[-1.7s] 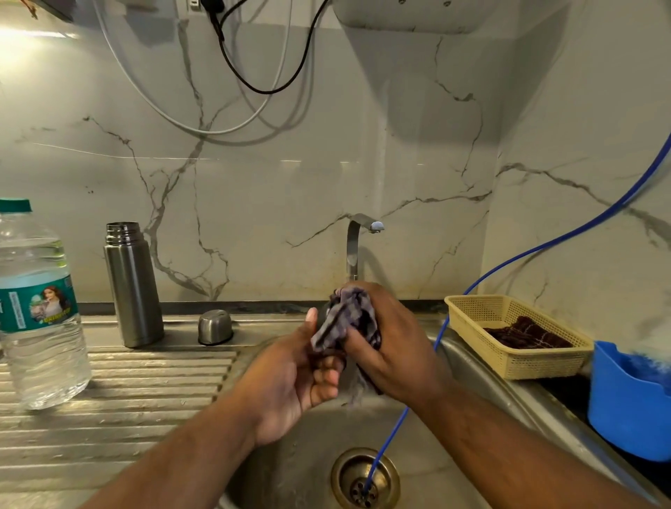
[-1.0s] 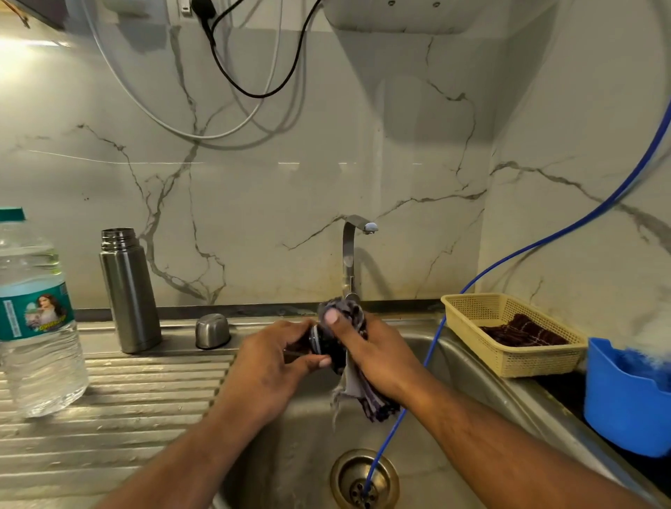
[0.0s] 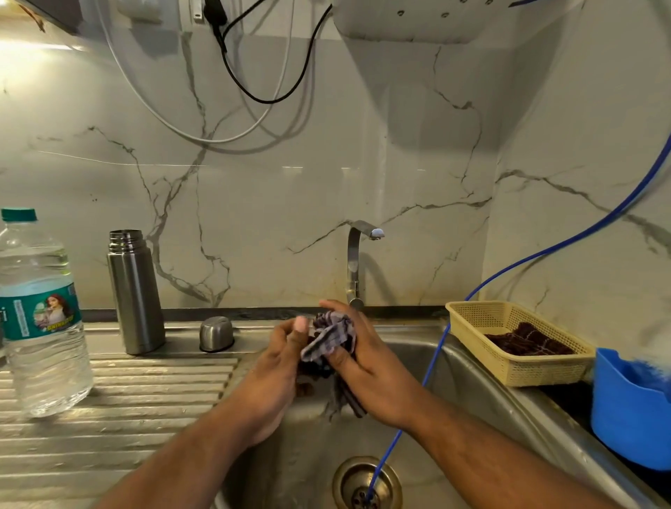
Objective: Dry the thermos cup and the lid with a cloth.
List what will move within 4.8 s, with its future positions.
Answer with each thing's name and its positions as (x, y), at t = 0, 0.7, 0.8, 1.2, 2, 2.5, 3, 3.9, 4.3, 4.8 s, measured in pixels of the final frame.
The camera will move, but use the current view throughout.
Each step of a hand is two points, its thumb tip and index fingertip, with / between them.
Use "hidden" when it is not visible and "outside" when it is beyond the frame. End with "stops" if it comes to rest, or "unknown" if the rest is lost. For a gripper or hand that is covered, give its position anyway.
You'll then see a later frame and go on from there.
purple checkered cloth: (330, 338) (340, 340) (344, 331) (359, 389) (372, 396) (349, 369) (364, 395) (331, 340) (352, 323) (359, 367)
black thermos stopper lid: (312, 365) (319, 362) (321, 354) (333, 338) (336, 352) (319, 354) (331, 346) (320, 367) (335, 349) (336, 337)
left hand: (306, 315)/(325, 319) (314, 325)/(342, 351) (315, 322)/(342, 340) (342, 357)/(343, 304) (330, 370)/(338, 322) (317, 343)/(334, 356) (337, 367)/(340, 326) (308, 325)/(337, 336) (335, 352)/(337, 337) (338, 351)/(328, 329)
right hand: (322, 342)/(320, 300) (330, 350)/(329, 318) (333, 345)/(337, 318) (347, 323)/(326, 341) (348, 332)/(331, 351) (331, 338)/(331, 328) (346, 327)/(327, 343) (328, 336)/(318, 306) (346, 314)/(334, 316) (356, 308)/(337, 326)

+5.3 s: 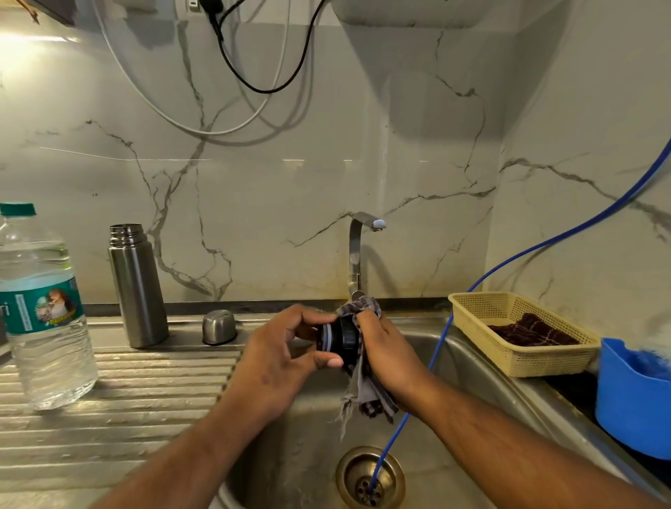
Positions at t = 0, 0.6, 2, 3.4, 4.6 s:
purple checkered cloth: (365, 378) (356, 373) (358, 319) (355, 320) (369, 319)
black thermos stopper lid: (338, 339) (326, 326) (336, 346) (334, 355) (335, 340)
left hand: (342, 365)/(334, 321) (332, 348)/(318, 314) (333, 337)/(341, 335) (334, 345)/(342, 341) (339, 335)/(346, 330)
right hand: (356, 308)/(339, 328) (349, 303)/(331, 324) (342, 316)/(331, 316) (338, 320)/(333, 316) (354, 308)/(346, 315)

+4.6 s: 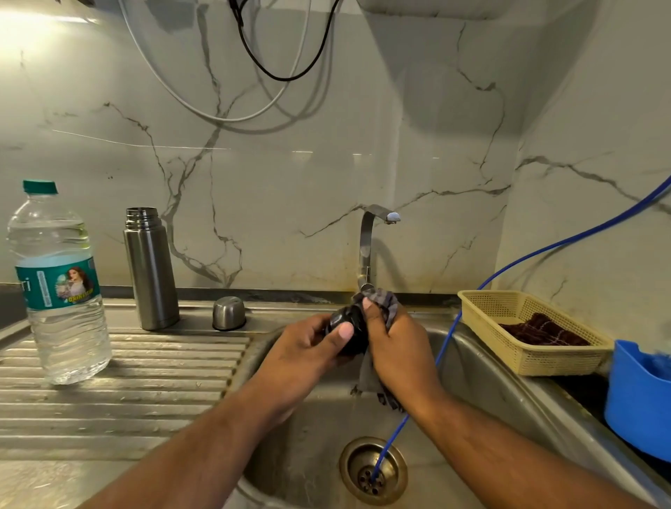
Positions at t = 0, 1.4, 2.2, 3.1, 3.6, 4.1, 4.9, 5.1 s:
purple checkered cloth: (382, 311) (362, 330) (321, 355) (335, 345) (338, 342) (388, 353) (353, 324) (374, 345)
black thermos stopper lid: (348, 330) (286, 329) (178, 322) (168, 330) stops
small steel thermos cup: (229, 313) (229, 313) (229, 313) (236, 309) (254, 301) (333, 300) (349, 317) (354, 322)
left hand: (352, 324)/(358, 320) (294, 323)/(296, 327) (184, 337)/(173, 312) (242, 317)/(221, 295) (260, 317)/(242, 287) (325, 303)/(318, 299) (336, 307)/(360, 319) (355, 321)/(367, 330)
right hand: (368, 299)/(358, 306) (349, 335)/(354, 324) (314, 362)/(314, 335) (324, 353)/(329, 327) (329, 346)/(339, 320) (400, 303)/(378, 327) (343, 334)/(341, 293) (357, 298)/(349, 300)

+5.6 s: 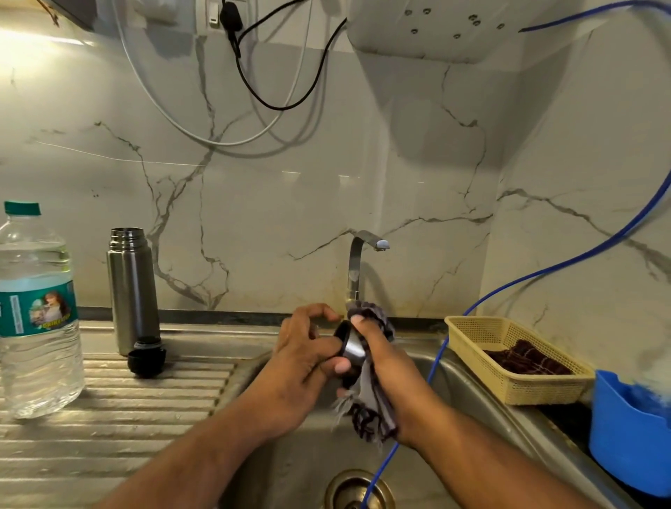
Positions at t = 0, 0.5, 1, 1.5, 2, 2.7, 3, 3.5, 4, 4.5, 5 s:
purple checkered cloth: (368, 394) (377, 398) (386, 407) (394, 409) (398, 388) (376, 327) (356, 348) (371, 324) (369, 352) (356, 365) (390, 388)
small steel thermos cup: (351, 343) (355, 353) (362, 358) (371, 367) (379, 350) (343, 322) (344, 326) (344, 332) (344, 316) (334, 349) (359, 353)
left hand: (351, 357)/(350, 367) (344, 367)/(354, 371) (349, 375)/(356, 382) (342, 386)/(364, 400) (365, 369)/(381, 359) (343, 332)/(363, 332) (355, 345)/(367, 343) (357, 341)/(373, 341) (352, 335)/(366, 329) (329, 321)/(354, 336) (349, 347)/(363, 328)
right hand: (348, 322)/(330, 336) (354, 317)/(334, 342) (358, 325)/(343, 349) (360, 343)/(347, 357) (385, 295)/(355, 321) (352, 314)/(349, 297) (336, 351)/(332, 328) (347, 314)/(354, 307) (328, 340)/(344, 302) (337, 376)/(333, 315) (361, 308)/(332, 325)

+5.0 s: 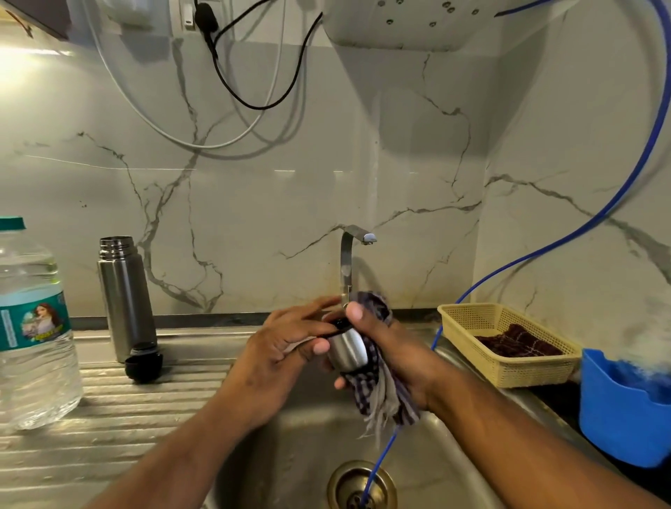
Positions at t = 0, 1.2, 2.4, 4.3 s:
purple checkered cloth: (377, 378) (305, 343) (297, 356) (337, 366)
small steel thermos cup: (345, 345) hidden (307, 321) hidden
left hand: (334, 340)/(349, 321) (285, 329)/(308, 326) (294, 314)/(313, 322) (315, 322)/(307, 304)
right hand: (344, 301)/(320, 320) (293, 352)/(308, 302) (322, 367)/(304, 333) (322, 322)/(301, 348)

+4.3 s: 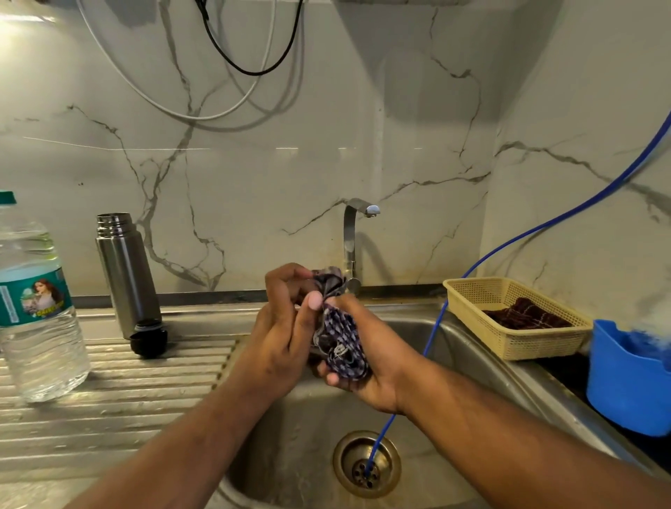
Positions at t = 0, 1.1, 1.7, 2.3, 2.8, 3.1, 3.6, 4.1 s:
purple checkered cloth: (340, 338) (348, 307) (366, 346) (474, 266) (502, 306) stops
small steel thermos cup: hidden hidden (336, 295) (324, 328) (318, 331) (322, 335) (344, 390) (263, 337)
left hand: (316, 294)/(309, 277) (331, 304)/(351, 318) (330, 321)/(349, 308) (327, 325)/(332, 328) (321, 328)/(323, 330) (328, 327)/(329, 344) (305, 420)/(315, 374) (213, 381)/(226, 367)
right hand: (324, 295)/(303, 321) (335, 297)/(339, 278) (346, 319)/(327, 363) (465, 273)/(489, 242) (498, 283)/(509, 273) (373, 328)/(362, 275) (318, 437)/(349, 395) (252, 366)/(270, 351)

